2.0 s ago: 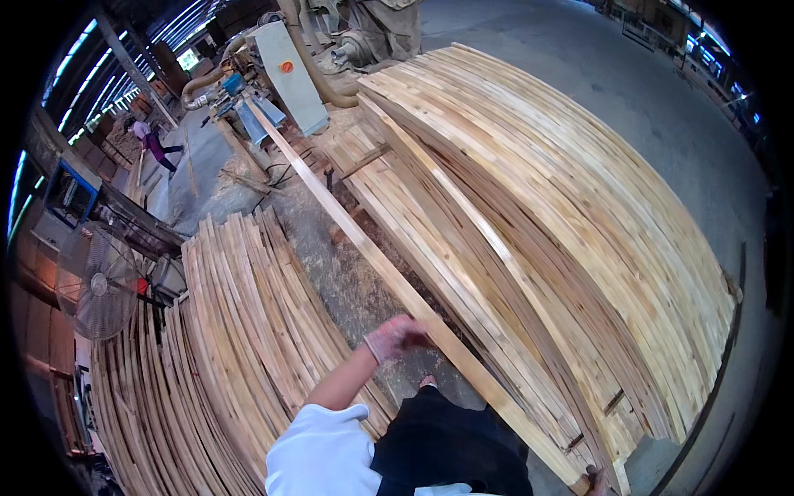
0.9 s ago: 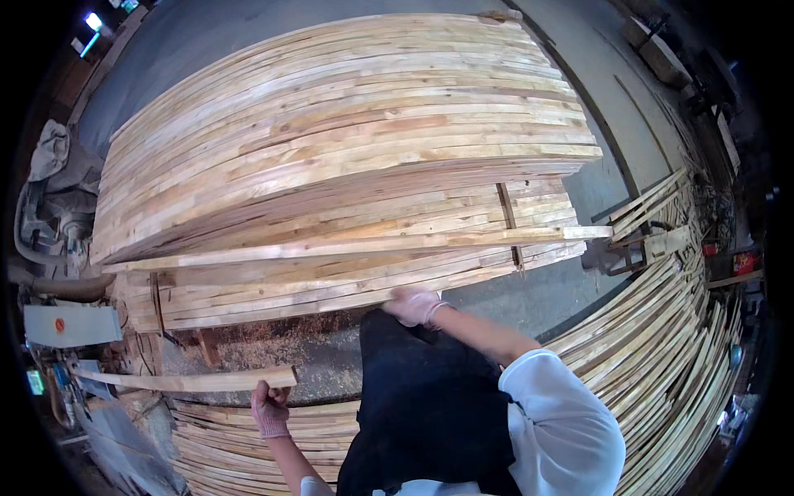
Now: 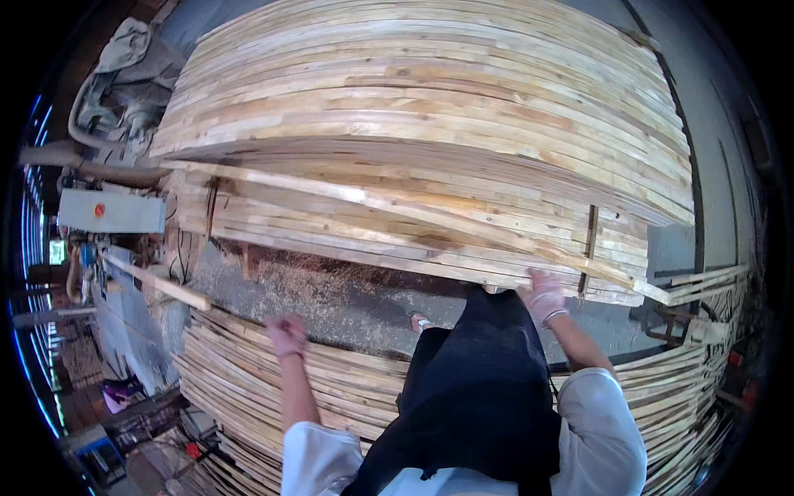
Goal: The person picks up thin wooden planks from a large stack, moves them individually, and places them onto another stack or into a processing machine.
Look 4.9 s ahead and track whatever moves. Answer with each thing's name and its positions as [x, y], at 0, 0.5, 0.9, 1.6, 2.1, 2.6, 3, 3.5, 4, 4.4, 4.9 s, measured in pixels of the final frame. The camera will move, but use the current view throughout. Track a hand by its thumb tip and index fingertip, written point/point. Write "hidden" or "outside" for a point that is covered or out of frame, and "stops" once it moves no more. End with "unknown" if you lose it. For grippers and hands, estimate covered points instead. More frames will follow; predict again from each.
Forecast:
thin wooden plank: hidden [390, 208] [355, 245] [266, 305] [275, 315] [222, 291] [225, 277] [124, 269] [124, 269] [124, 269] hidden
thin wooden plank: hidden hidden hidden hidden hidden hidden hidden hidden [414, 211] [326, 272] [266, 315]
left hand: [267, 314]/[284, 318] [382, 333]/[389, 341] [379, 271]/[410, 262] [337, 321]/[357, 319] [435, 338]/[446, 331] [261, 313]/[274, 304] [323, 322]/[334, 326] [283, 332]/[294, 325] [348, 319]/[361, 319] [370, 296]/[395, 290] [349, 317]/[374, 318]
right hand: [523, 289]/[534, 272] [579, 278]/[584, 265] [582, 349]/[581, 334] [544, 361]/[548, 348] [519, 350]/[525, 333] [493, 350]/[495, 342] [331, 324]/[345, 311] [482, 280]/[494, 268] [574, 268]/[573, 266] [558, 372]/[562, 358] [559, 387]/[563, 374]

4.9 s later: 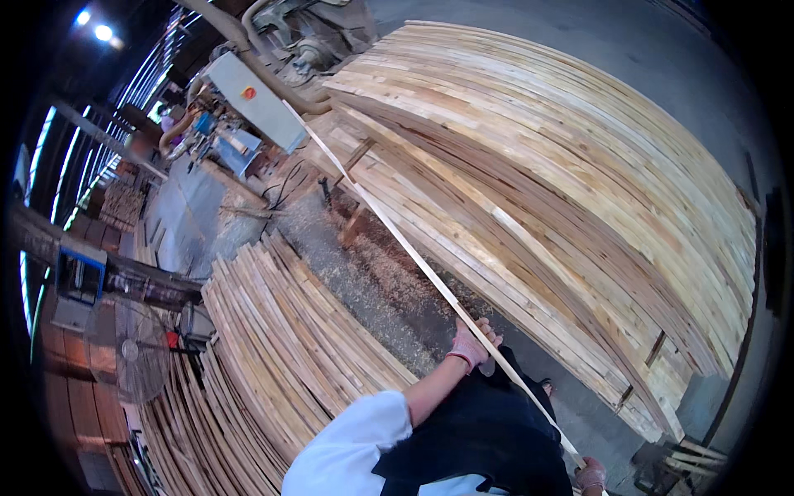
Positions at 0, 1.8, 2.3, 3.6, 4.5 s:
thin wooden plank: [416, 258] [346, 228] [317, 177] [317, 177] hidden
thin wooden plank: hidden hidden hidden [437, 272] [433, 303]
left hand: [457, 312]/[483, 322] [423, 298]/[432, 303] [396, 280]/[413, 285] [463, 312]/[489, 325] [504, 352]/[511, 350]
right hand: [576, 468]/[584, 460] [447, 299]/[447, 309] [605, 361]/[617, 357] [571, 466]/[577, 458] [640, 426]/[641, 436]

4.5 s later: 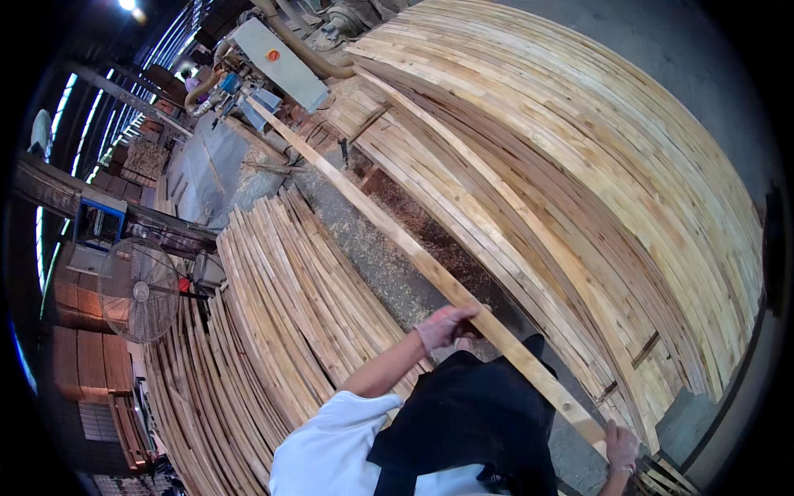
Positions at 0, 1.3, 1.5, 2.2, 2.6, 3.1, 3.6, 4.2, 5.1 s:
thin wooden plank: [403, 242] [329, 159] [302, 139] [278, 104] [278, 104] hidden hidden hidden hidden
thin wooden plank: hidden hidden hidden [552, 238] [450, 222] [400, 229] [409, 243] [342, 191] [323, 154]
left hand: [476, 307]/[486, 309] [397, 219]/[389, 231] [361, 188]/[367, 188] [459, 266]/[473, 277] [461, 272]/[486, 286] [430, 276]/[462, 288] [512, 334]/[522, 341] [401, 223]/[409, 229] [355, 202]/[363, 205]
right hand: [612, 424]/[613, 436] [499, 296]/[505, 299] [577, 338]/[584, 343] [610, 385]/[611, 384] [524, 464]/[536, 456] [546, 446]/[555, 442] [530, 376]/[544, 354] [567, 390]/[566, 396] [517, 289]/[525, 287]

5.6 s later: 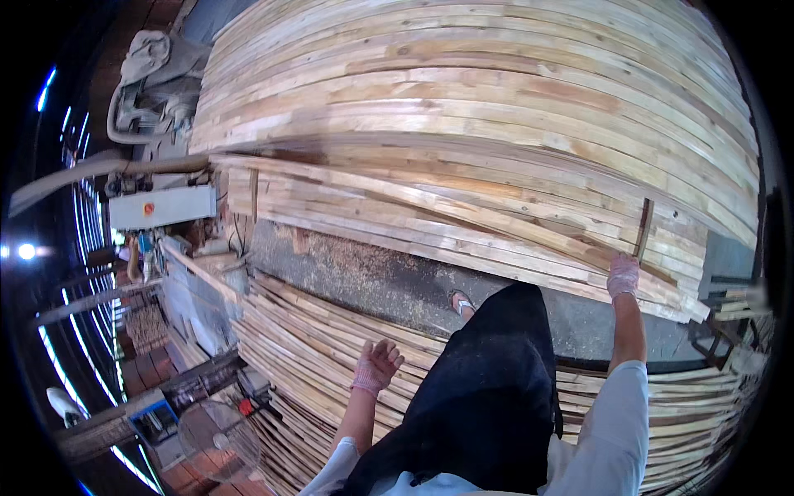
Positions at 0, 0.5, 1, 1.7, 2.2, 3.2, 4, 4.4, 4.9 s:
thin wooden plank: [453, 211] [373, 275] [296, 322] [317, 371] [274, 359] [223, 321] [194, 253] hidden hidden
thin wooden plank: [453, 202] [453, 202] [453, 202] [453, 202] [453, 202] [453, 202] [485, 223] [488, 285] [339, 297]
left hand: [364, 338]/[383, 341] [392, 281]/[415, 275] [372, 314]/[379, 314] [460, 346]/[469, 341] [361, 352]/[370, 350] [278, 315]/[287, 309] [372, 318]/[384, 325] [394, 284]/[422, 281] [394, 312]/[405, 318]
right hand: [616, 265]/[615, 259] [576, 386]/[589, 376] [566, 391]/[579, 383] [536, 365]/[544, 346] [653, 400]/[650, 381] [347, 337]/[358, 328] [606, 270]/[609, 263] [592, 351]/[597, 347] [594, 430]/[607, 420]

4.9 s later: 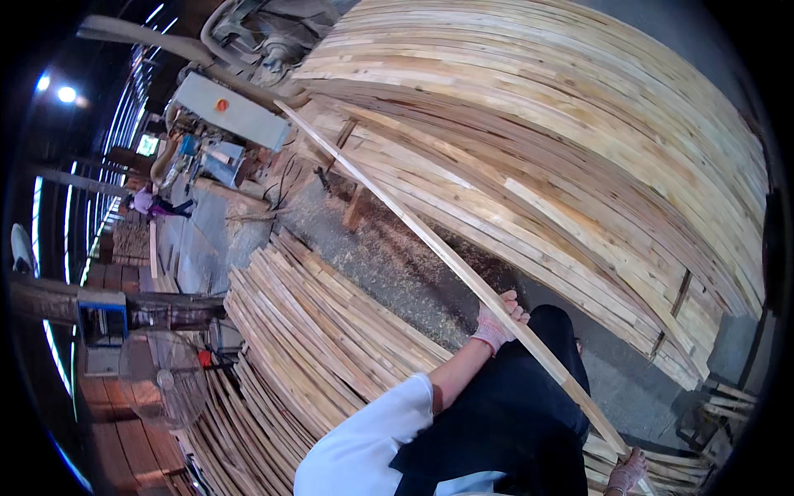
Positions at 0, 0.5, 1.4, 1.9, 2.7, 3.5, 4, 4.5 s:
thin wooden plank: [444, 253] [432, 274] [358, 227] [334, 208] [323, 139] hidden hidden hidden
thin wooden plank: hidden hidden hidden [581, 220] [566, 234] [424, 249] [439, 275] [421, 274]
left hand: [495, 287]/[510, 294] [471, 301]/[497, 297] [410, 247]/[428, 242] [391, 248]/[400, 243] [466, 304]/[482, 312] [503, 300]/[499, 294] [512, 314]/[517, 317] [526, 329]/[533, 332]
right hand: [621, 461]/[636, 450] [643, 407]/[655, 394] [600, 343]/[602, 350] [511, 274]/[520, 288] [649, 321]/[650, 317] [599, 421]/[608, 413] [626, 353]/[629, 360] [681, 378]/[689, 375]

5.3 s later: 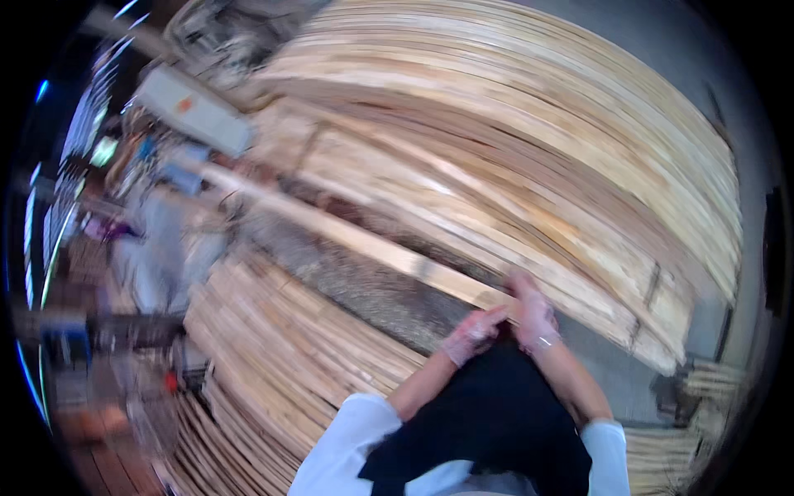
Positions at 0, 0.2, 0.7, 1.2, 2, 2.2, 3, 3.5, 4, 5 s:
thin wooden plank: [347, 233] [358, 230] [304, 165] [304, 165] hidden hidden hidden hidden hidden hidden
thin wooden plank: hidden [554, 224] [578, 238] [531, 234] [422, 270] [410, 287] [428, 298] [332, 240] [332, 220] [288, 125]
thin wooden plank: hidden hidden hidden hidden [519, 216] [519, 216] [519, 216] [519, 216] [519, 216] [530, 249]
left hand: [495, 307]/[498, 310] [423, 284]/[435, 285] [423, 303]/[443, 309] [471, 311]/[476, 318] [477, 297]/[490, 300] [471, 307]/[492, 307] [489, 315]/[493, 313] [394, 257]/[412, 253] [384, 270]/[388, 262] [477, 308]/[490, 314]
right hand: [516, 274]/[507, 277] [475, 272]/[464, 275] [607, 302]/[612, 300] [619, 322]/[621, 322] [588, 406]/[600, 398] [596, 391]/[607, 384] [656, 370]/[658, 377] [575, 317]/[578, 325] [508, 293]/[509, 297] [628, 342]/[632, 339]

